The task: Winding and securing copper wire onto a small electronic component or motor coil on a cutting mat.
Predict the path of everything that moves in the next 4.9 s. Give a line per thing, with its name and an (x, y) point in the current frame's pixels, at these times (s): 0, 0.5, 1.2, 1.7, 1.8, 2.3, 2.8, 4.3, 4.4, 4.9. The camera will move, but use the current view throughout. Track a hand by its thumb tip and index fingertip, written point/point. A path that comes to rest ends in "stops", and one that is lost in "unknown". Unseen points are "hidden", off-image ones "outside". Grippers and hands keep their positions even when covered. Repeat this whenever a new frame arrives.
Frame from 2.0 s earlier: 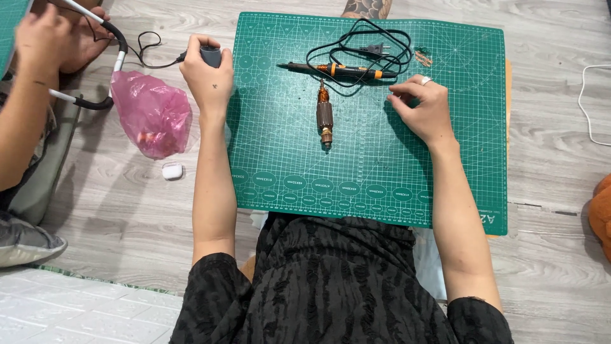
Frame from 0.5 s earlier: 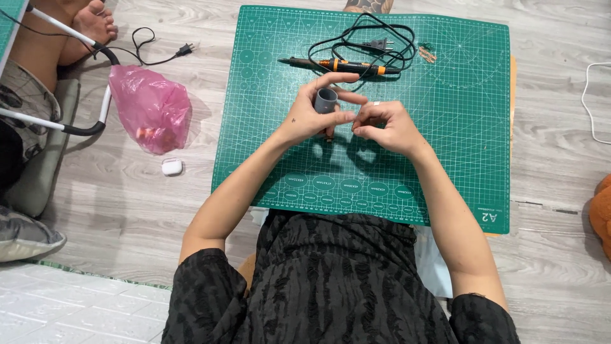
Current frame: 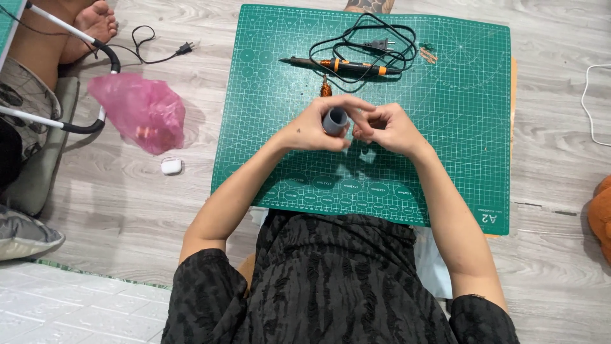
gray plastic tube spool wound with copper wire: (334, 121) (324, 102) (325, 105) (328, 116) (323, 106) (319, 99) (320, 100) (328, 105) (328, 106) (331, 113)
left hand: (350, 142)/(373, 108) (353, 107)/(352, 97) (354, 119)/(343, 107) (358, 138)/(345, 124) (353, 121)/(340, 111) (351, 109)/(337, 97) (353, 112)/(337, 97) (356, 115)/(348, 103) (356, 114)/(351, 102) (355, 119)/(357, 116)
right hand: (358, 134)/(355, 132) (359, 131)/(355, 130) (359, 143)/(358, 145) (361, 141)/(360, 146) (360, 141)/(359, 145) (364, 126)/(363, 125) (368, 117)/(368, 117) (382, 103)/(383, 105) (380, 103)/(380, 104) (374, 106)/(375, 107)

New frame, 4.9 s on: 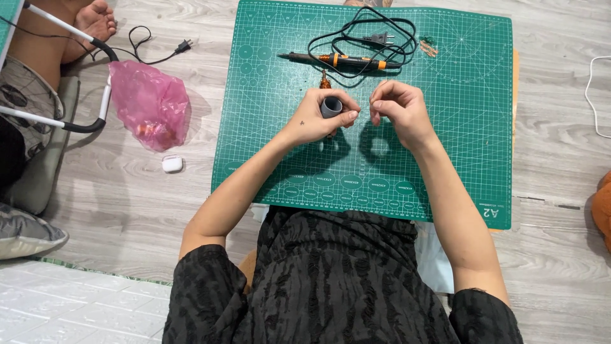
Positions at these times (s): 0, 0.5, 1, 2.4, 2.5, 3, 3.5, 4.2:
gray plastic tube spool wound with copper wire: (330, 108) (333, 113) (317, 108) (308, 98) (309, 95) (322, 97) (323, 98) (308, 86)
left hand: (354, 114)/(357, 111) (354, 124)/(354, 122) (339, 85)/(338, 90) (332, 83)/(330, 88) (333, 88)/(328, 90) (339, 96)/(338, 93) (332, 94)/(330, 93) (325, 98)/(321, 79)
right hand: (374, 101)/(375, 102) (375, 109)/(377, 111) (377, 115)/(379, 117) (431, 67)/(433, 64) (443, 65)/(445, 59) (408, 93)/(408, 89) (356, 158)/(342, 132) (394, 104)/(390, 123)

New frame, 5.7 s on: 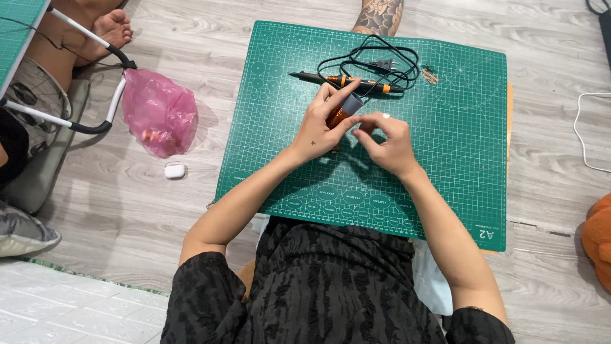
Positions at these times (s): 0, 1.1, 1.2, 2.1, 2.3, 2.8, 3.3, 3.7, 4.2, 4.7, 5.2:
gray plastic tube spool wound with copper wire: (342, 113) (346, 112) (344, 111) (345, 112) (347, 113) (344, 115) (362, 132) (367, 140) (365, 136) (353, 109) (362, 118)
left hand: (359, 115)/(360, 79) (354, 106)/(363, 87) (353, 106)/(360, 87) (351, 107)/(364, 93) (351, 108)/(365, 92) (346, 107)/(361, 86) (363, 129)/(377, 117) (364, 144)/(367, 126) (365, 146)/(369, 126) (354, 117)/(359, 100) (358, 120)/(358, 95)
right hand: (354, 128)/(352, 119) (356, 132)/(344, 133) (357, 133)/(341, 133) (364, 126)/(351, 127) (366, 127)/(352, 128) (364, 126)/(351, 126) (376, 115)/(365, 114) (382, 110)/(375, 113) (386, 105)/(383, 106) (369, 124)/(358, 117) (366, 127)/(357, 127)

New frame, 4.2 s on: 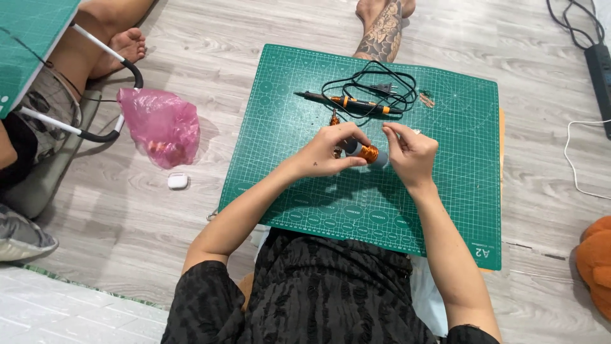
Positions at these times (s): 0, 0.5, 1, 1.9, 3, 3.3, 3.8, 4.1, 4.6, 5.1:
gray plastic tube spool wound with copper wire: (367, 152) (355, 127) (364, 135) (355, 121) (369, 156) (361, 140) (361, 117) (363, 122) (360, 128) (369, 145)
left hand: (366, 161)/(371, 143) (357, 134)/(361, 118) (360, 137)/(361, 113) (359, 129)/(351, 114) (367, 159)/(370, 144) (368, 147)/(368, 135) (362, 125)/(354, 111) (359, 126)/(352, 113) (350, 121)/(350, 114) (363, 138)/(360, 122)
right hand: (387, 124)/(384, 124) (371, 141)/(360, 134) (368, 144)/(358, 144) (368, 143)/(360, 143) (380, 134)/(375, 135) (376, 136)/(371, 134) (376, 140)/(363, 130) (376, 141)/(361, 135) (375, 140)/(362, 137) (384, 131)/(380, 129)

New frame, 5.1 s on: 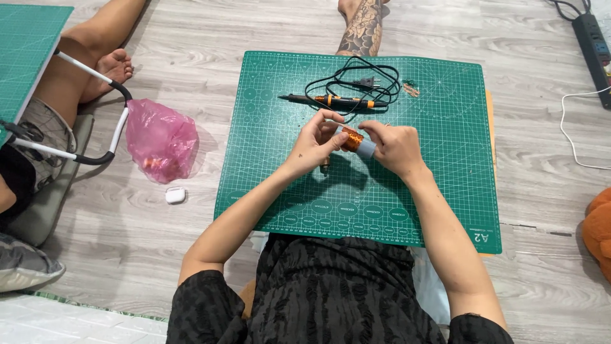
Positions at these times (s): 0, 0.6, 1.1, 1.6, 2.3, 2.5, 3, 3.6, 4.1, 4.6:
gray plastic tube spool wound with copper wire: (354, 141) (358, 146) (355, 147) (341, 124) (337, 118) (340, 121) (341, 118) (347, 122) (346, 127) (331, 124)
left hand: (347, 135)/(343, 119) (355, 147)/(351, 128) (354, 152)/(352, 134) (346, 132)/(340, 120) (338, 127)/(336, 121) (340, 130)/(336, 122) (343, 129)/(335, 121) (345, 127)/(335, 117) (337, 125)/(348, 113) (342, 130)/(339, 102)
right hand: (369, 126)/(365, 124) (376, 118)/(369, 121) (375, 119)/(371, 121) (354, 130)/(348, 134) (346, 142)/(336, 145) (345, 142)/(336, 147) (348, 140)/(341, 151) (350, 141)/(340, 147) (351, 139)/(344, 143) (350, 139)/(341, 141)

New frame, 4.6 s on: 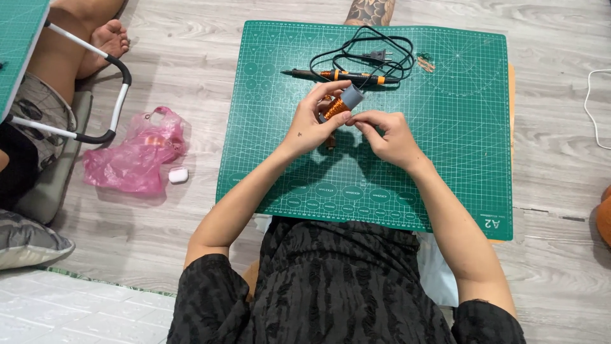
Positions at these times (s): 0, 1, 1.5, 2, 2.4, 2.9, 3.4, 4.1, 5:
gray plastic tube spool wound with copper wire: (338, 105) (342, 114) (344, 124) (344, 119) (344, 118) (340, 114) (342, 115) (337, 110) (335, 109)
left hand: (350, 112)/(347, 80) (356, 121)/(361, 93) (353, 130)/(364, 112) (348, 123)/(360, 108) (351, 123)/(361, 106) (350, 118)/(355, 98) (347, 119)/(355, 99) (350, 113)/(348, 92) (348, 109)/(347, 87)
right hand: (358, 121)/(349, 123) (374, 106)/(369, 106) (375, 108)/(375, 110) (375, 106)/(375, 109) (371, 108)/(369, 110) (362, 112)/(360, 109) (363, 110)/(364, 106) (363, 108)/(363, 111) (367, 105)/(365, 105)

